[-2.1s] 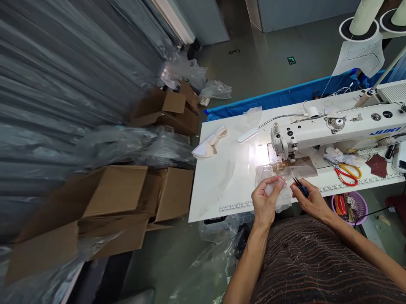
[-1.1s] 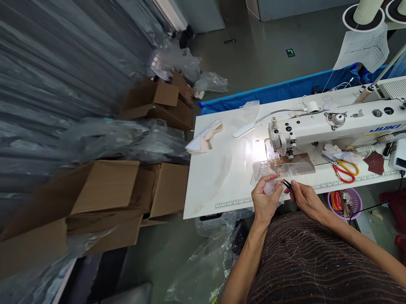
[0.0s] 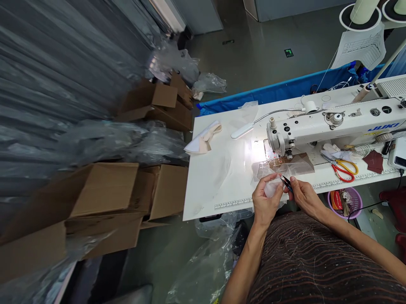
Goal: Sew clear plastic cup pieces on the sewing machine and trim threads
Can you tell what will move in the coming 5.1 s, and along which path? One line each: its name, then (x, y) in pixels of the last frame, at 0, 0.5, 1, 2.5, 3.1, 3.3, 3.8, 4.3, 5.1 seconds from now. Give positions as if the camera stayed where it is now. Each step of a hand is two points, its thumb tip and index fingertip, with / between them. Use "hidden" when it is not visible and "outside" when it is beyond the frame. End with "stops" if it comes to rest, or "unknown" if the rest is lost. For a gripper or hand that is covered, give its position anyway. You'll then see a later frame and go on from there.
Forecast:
blue-handled thread snips: (287, 183) (285, 182) (285, 180) (289, 180) (299, 175) (299, 173) (304, 172) (300, 183) (309, 174)
sewn translucent cup piece: (272, 187) (272, 187) (274, 187) (279, 188) (276, 178) (276, 180) (283, 183) (280, 184) (284, 188)
left hand: (283, 182)/(277, 175) (283, 183)/(275, 174) (283, 184)/(277, 174) (286, 185)/(283, 175) (260, 174)/(263, 168) (261, 176)/(257, 171) (276, 177)/(274, 173) (273, 178)/(269, 173) (256, 203)/(264, 167)
right hand: (289, 175)/(283, 194) (286, 177)/(285, 194) (287, 176)/(286, 192) (291, 176)/(290, 193) (287, 179)/(290, 180) (290, 178)/(288, 177) (293, 175)/(290, 178) (286, 183)/(288, 183) (294, 174)/(292, 178)

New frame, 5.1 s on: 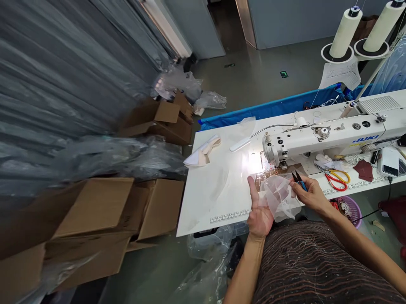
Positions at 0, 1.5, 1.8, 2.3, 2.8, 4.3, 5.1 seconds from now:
blue-handled thread snips: (300, 182) (289, 197) (284, 197) (282, 194) stops
sewn translucent cup piece: (278, 196) (268, 199) (265, 196) (265, 196) (265, 196) (269, 200) (270, 199)
left hand: (252, 210)/(259, 177) (275, 190)/(272, 187) (274, 190)/(270, 185) (273, 189)/(270, 183) (275, 190)/(270, 183) (278, 195)/(273, 186) (279, 195)/(274, 185)
right hand: (287, 182)/(286, 186) (277, 199)/(281, 204) (286, 191)/(282, 208) (283, 188)/(278, 204) (283, 185)/(279, 204) stops

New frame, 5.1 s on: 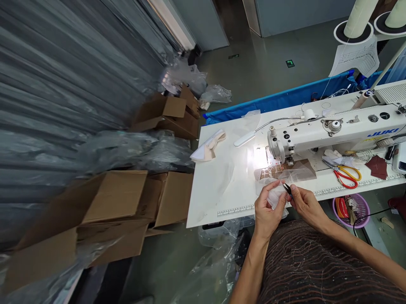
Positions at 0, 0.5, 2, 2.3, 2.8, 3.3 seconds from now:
blue-handled thread snips: (287, 189) (287, 190) (330, 180) stops
sewn translucent cup piece: (275, 197) (276, 198) (273, 205) (279, 225) (262, 220) (252, 203)
left hand: (285, 193)/(280, 182) (284, 194)/(280, 183) (277, 196)/(271, 189) (278, 217)/(264, 204) (254, 211)/(242, 197) (247, 200)/(246, 200)
right hand: (291, 185)/(288, 202) (289, 187)/(289, 203) (317, 187)/(317, 176) (283, 222)/(280, 223) (265, 203)/(268, 205) (293, 177)/(300, 171)

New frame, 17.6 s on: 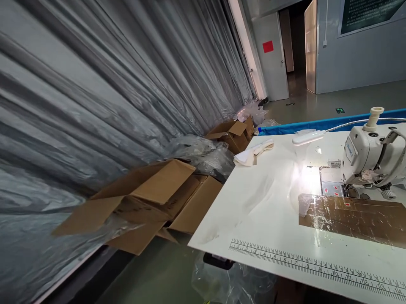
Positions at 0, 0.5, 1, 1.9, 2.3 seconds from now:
flat translucent cup piece: (258, 193) (257, 190) (250, 194) (259, 193) (339, 227)

